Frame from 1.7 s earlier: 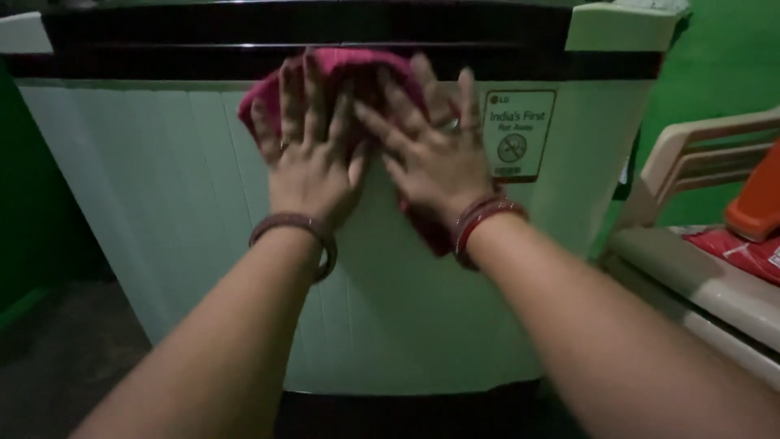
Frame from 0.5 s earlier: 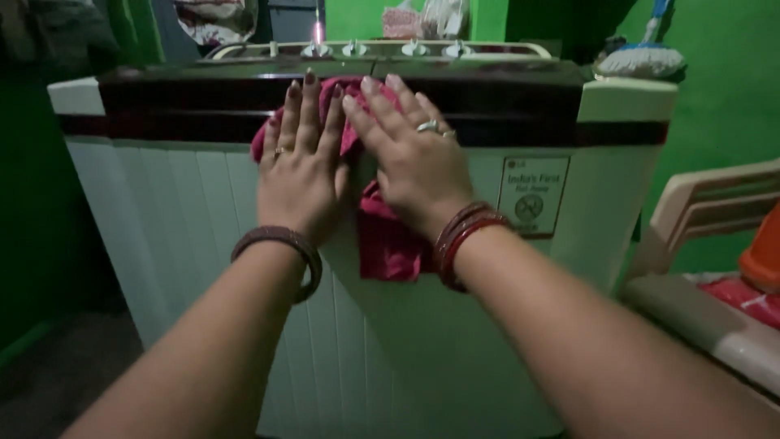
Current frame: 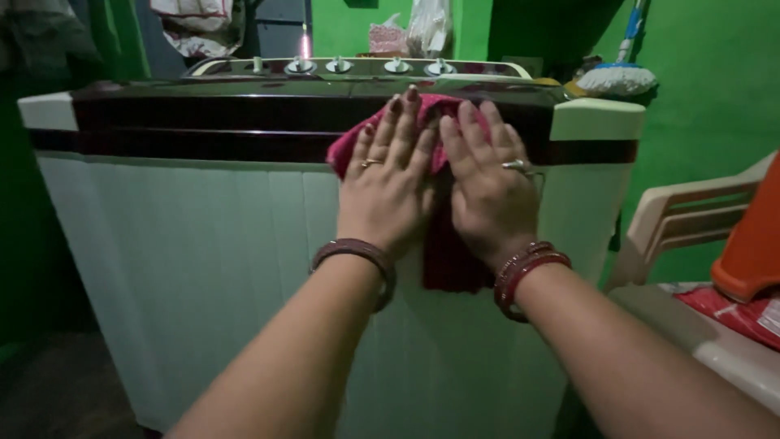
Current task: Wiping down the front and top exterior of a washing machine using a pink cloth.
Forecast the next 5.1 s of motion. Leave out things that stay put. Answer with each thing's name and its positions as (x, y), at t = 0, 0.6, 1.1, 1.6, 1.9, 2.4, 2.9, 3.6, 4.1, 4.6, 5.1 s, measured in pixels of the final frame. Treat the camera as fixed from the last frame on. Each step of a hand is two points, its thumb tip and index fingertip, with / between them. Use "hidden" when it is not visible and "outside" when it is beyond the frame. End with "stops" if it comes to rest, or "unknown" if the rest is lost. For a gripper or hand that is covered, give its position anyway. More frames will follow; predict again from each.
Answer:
pink cloth: (436, 177) (361, 165) (365, 160) (357, 159) (394, 153) (341, 149) (411, 139) (385, 101) (346, 78) (331, 92) (343, 97)
left hand: (435, 175)/(433, 113) (345, 159)/(335, 97) (355, 133)/(343, 90) (335, 132)/(325, 98) (384, 109)/(372, 89) (331, 109)/(319, 89) (393, 98)/(389, 108) (366, 53)/(358, 55) (325, 42)/(317, 40) (326, 59)/(318, 52) (331, 66)/(324, 63)
right hand: (466, 177)/(446, 117) (381, 148)/(354, 98) (372, 111)/(373, 90) (372, 127)/(353, 99) (404, 97)/(393, 94) (347, 102)/(344, 92) (402, 88)/(401, 93) (369, 59)/(363, 66) (350, 42)/(338, 32) (338, 59)/(340, 60) (352, 60)/(344, 55)

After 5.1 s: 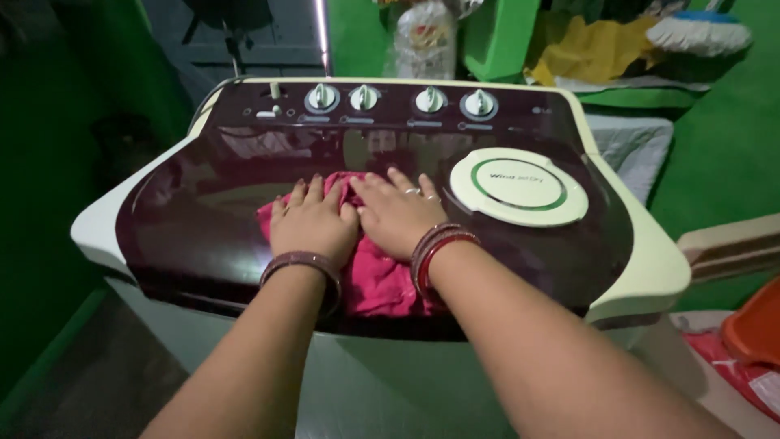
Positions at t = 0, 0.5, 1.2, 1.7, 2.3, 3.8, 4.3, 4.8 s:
pink cloth: (357, 241) (323, 245) (335, 212) (343, 227) (311, 212) (314, 195) (287, 191) (347, 190)
left hand: (343, 206)/(335, 176) (318, 220)/(304, 194) (326, 191)/(316, 165) (339, 212)/(325, 184) (308, 203)/(288, 178) (298, 199)/(291, 173) (278, 183)/(272, 162) (341, 200)/(335, 174)
right hand: (365, 209)/(357, 177) (330, 213)/(328, 190) (350, 189)/(339, 179) (346, 212)/(351, 182) (317, 196)/(321, 166) (321, 186)/(326, 158) (287, 187)/(296, 157) (351, 174)/(366, 150)

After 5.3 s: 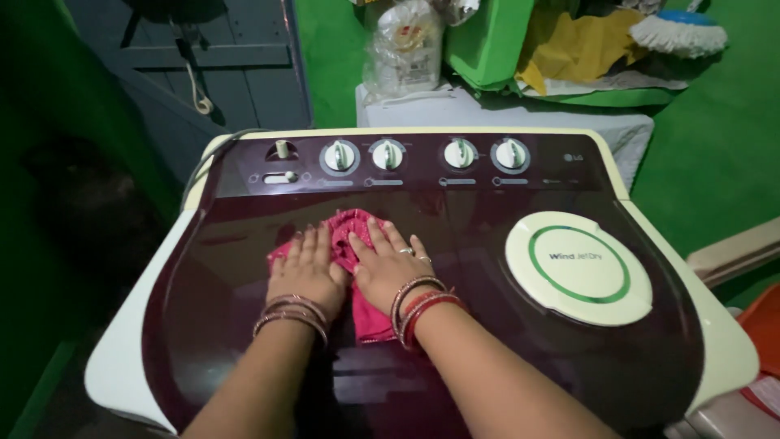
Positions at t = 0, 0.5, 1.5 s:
pink cloth: (350, 268) (435, 256) (379, 264)
left hand: (338, 265)/(321, 225) (429, 268)/(411, 230) (361, 274)/(352, 229)
right hand: (358, 268)/(355, 233) (439, 234)/(456, 204) (383, 254)/(396, 215)

